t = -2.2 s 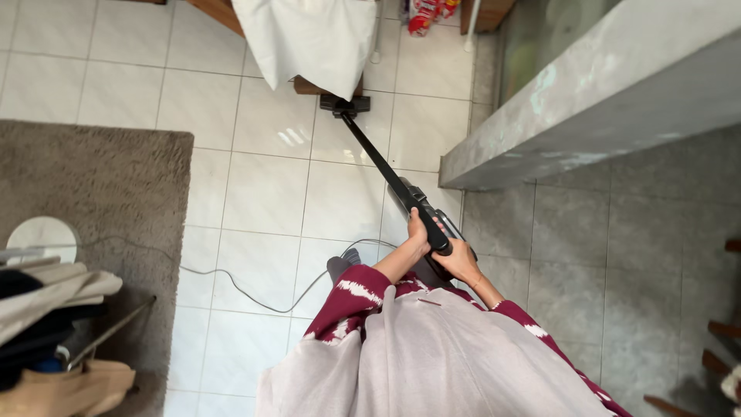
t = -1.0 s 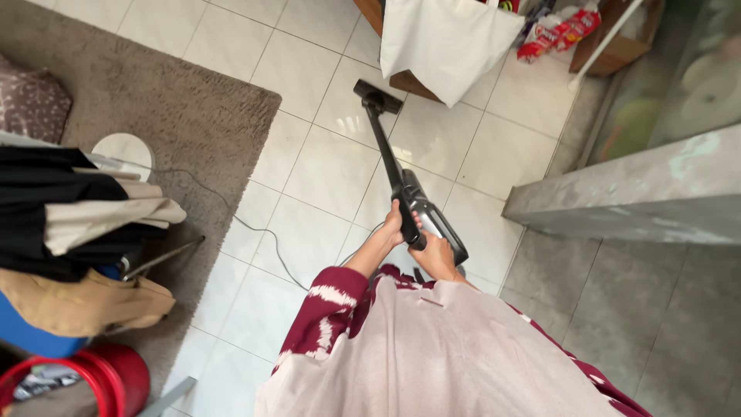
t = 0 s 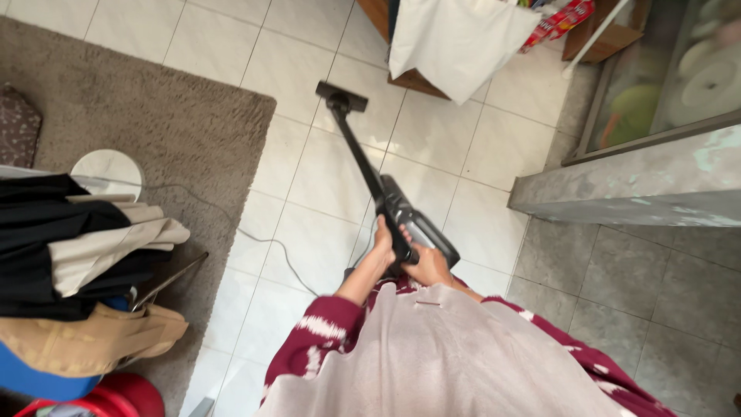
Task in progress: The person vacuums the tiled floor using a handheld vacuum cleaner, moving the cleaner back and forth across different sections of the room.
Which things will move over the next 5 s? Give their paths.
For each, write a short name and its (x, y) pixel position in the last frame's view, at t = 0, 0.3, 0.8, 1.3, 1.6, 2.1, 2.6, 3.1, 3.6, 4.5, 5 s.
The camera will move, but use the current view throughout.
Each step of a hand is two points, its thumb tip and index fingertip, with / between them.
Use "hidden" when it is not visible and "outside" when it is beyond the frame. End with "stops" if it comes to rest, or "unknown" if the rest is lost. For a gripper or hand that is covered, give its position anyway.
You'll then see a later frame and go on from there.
black stick vacuum cleaner: (383, 199) (385, 171) (390, 120) (400, 133) (374, 128) (354, 97) (346, 74) (321, 106) (331, 60) (326, 80) (301, 69)
left hand: (379, 213)/(402, 224) (383, 183)/(405, 197) (392, 132)/(413, 146) (415, 151)/(434, 164) (391, 140)/(405, 161) (364, 111)/(374, 133) (351, 87)/(364, 113) (323, 132)/(338, 148) (337, 76)/(351, 97) (331, 105)/(349, 117) (304, 88)/(323, 102)
right hand: (403, 265)/(406, 251) (399, 226)/(404, 218) (398, 170)/(405, 172) (423, 197)/(430, 203) (382, 189)/(387, 193) (345, 154)/(350, 160) (329, 131)/(332, 136) (315, 179)/(320, 178) (318, 111)/(324, 115) (335, 137)/(341, 138) (298, 118)/(307, 121)

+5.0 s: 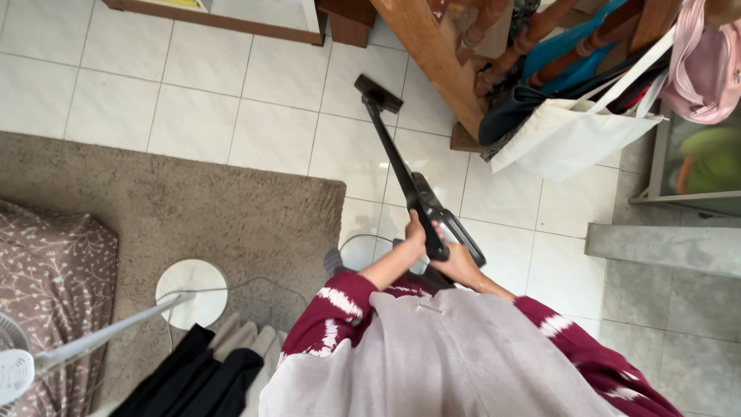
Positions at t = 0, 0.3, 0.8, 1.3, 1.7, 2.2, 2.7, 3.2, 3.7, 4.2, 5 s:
black stick vacuum cleaner: (413, 195) (396, 153) (393, 155) (364, 184) (367, 141) (371, 134) (403, 199) (424, 134) (415, 104) (420, 132) (430, 72)
left hand: (411, 206)/(433, 219) (391, 159)/(413, 170) (390, 164)/(409, 176) (364, 212)/(383, 219) (365, 153)/(386, 161) (370, 149)/(393, 160) (408, 227)/(424, 244) (419, 154)/(438, 166) (408, 127)/(425, 135) (416, 156)/(431, 165) (427, 82)/(440, 92)
right hand: (433, 260)/(439, 258) (402, 211)/(410, 210) (399, 215)/(407, 216) (383, 263)/(389, 253) (379, 199)/(386, 197) (384, 193)/(391, 192) (406, 281)/(411, 275) (429, 191)/(437, 190) (417, 160)/(423, 158) (426, 191)/(432, 190) (427, 116)/(434, 120)

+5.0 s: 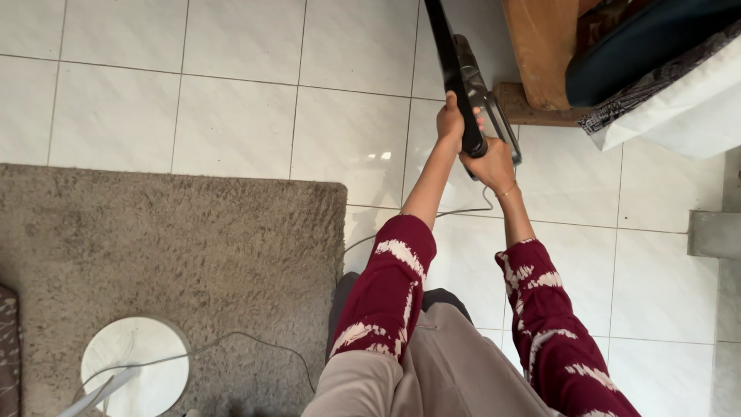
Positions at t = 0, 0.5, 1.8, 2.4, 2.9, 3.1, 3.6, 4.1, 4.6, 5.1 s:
black stick vacuum cleaner: (457, 75) (459, 74) (466, 91) (486, 204) (473, 125) (478, 118) (481, 218) (449, 307) (441, 175) (432, 263)
left hand: (450, 90)/(470, 103) (474, 91)/(468, 98) (487, 113)/(475, 120) (509, 268)/(490, 254) (500, 165)/(478, 158) (502, 154)/(480, 147) (500, 279)/(486, 270) (456, 374)/(458, 371) (430, 205)/(443, 217) (427, 303)/(442, 315)
right hand: (462, 152)/(473, 156) (455, 148)/(458, 154) (454, 160)/(457, 168) (486, 313)/(496, 307) (458, 204)/(465, 202) (454, 191)/(459, 196) (466, 316)/(478, 306) outside (427, 287)/(437, 284) outside/(462, 408)

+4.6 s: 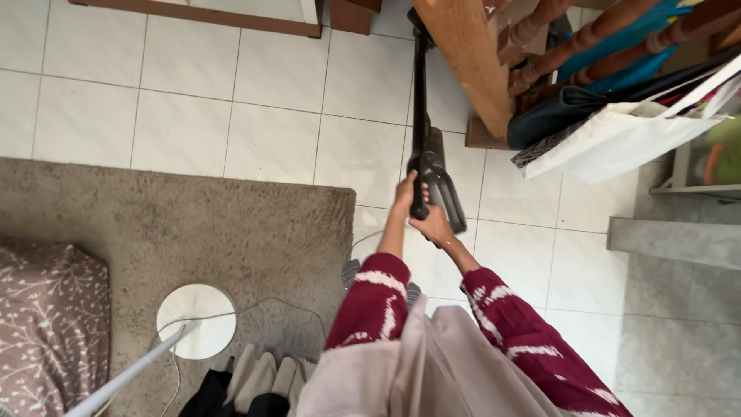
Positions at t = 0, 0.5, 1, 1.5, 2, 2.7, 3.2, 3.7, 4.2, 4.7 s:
black stick vacuum cleaner: (421, 148) (415, 201) (443, 261) (446, 202) (442, 209) (464, 270) (412, 205) (378, 157) (370, 150) (363, 226)
left hand: (414, 169)/(423, 179) (411, 230)/(421, 240) (449, 293)/(469, 300) (440, 212)/(454, 216) (438, 216)/(453, 218) (469, 288)/(488, 283) (413, 215)/(431, 212) (375, 166)/(396, 167) (367, 161)/(389, 164) (359, 249)/(379, 248)
right hand: (412, 220)/(418, 220) (428, 289)/(431, 286) (507, 353)/(503, 346) (483, 273)/(485, 250) (482, 273)/(477, 246) (542, 339)/(523, 310) (468, 260)/(462, 238) (413, 211)/(415, 196) (399, 210)/(403, 195) (402, 303)/(395, 275)

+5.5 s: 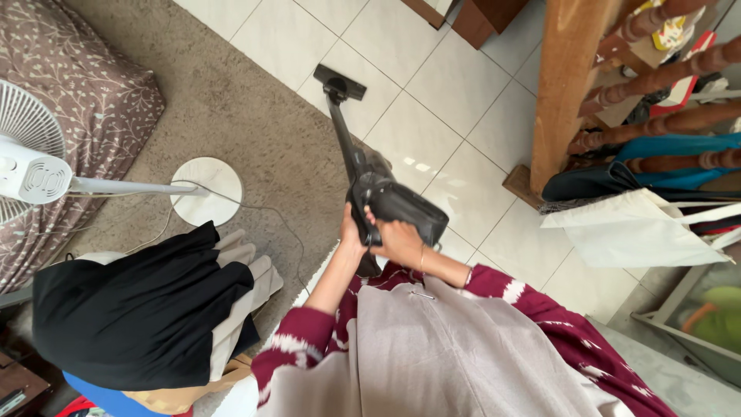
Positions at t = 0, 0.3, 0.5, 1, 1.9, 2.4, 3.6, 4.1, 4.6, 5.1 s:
black stick vacuum cleaner: (360, 174) (363, 134) (362, 120) (404, 168) (457, 248) (421, 249) (458, 266) (489, 280) (511, 293) (522, 314)
left hand: (348, 203)/(366, 208) (353, 155)/(371, 160) (353, 139)/(373, 145) (413, 184)/(431, 195) (471, 252)/(479, 262) (430, 252)/(437, 260) (485, 258)/(495, 266) (531, 272)/(553, 288) (563, 291)/(582, 308) (584, 318)/(597, 330)
right hand: (371, 250)/(380, 229) (370, 199)/(380, 182) (372, 180)/(379, 167) (440, 232)/(442, 217) (504, 328)/(506, 314) (475, 327)/(472, 302) (521, 324)/(528, 320) (573, 345)/(577, 343) (609, 367)/(615, 369) (630, 398)/(634, 394)

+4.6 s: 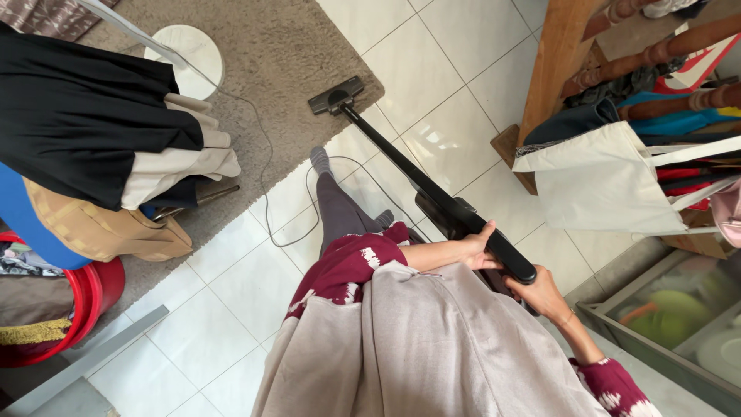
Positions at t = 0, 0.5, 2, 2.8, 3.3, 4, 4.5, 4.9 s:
black stick vacuum cleaner: (443, 205) (444, 208) (347, 54) (418, 144) (457, 194) (451, 141) outside outside
left hand: (493, 221)/(505, 244) (500, 227)/(509, 246) (375, 59)/(382, 77) (457, 156)/(453, 166) (511, 215)/(509, 223) (505, 163)/(516, 173) outside/(356, 12) (335, 4)/(344, 23)
right hand: (508, 280)/(513, 286) (514, 292)/(519, 292) (375, 100)/(384, 97) (463, 198)/(468, 193) (521, 265)/(522, 260) (528, 227)/(536, 218) (343, 35)/(351, 25) (332, 48)/(339, 47)

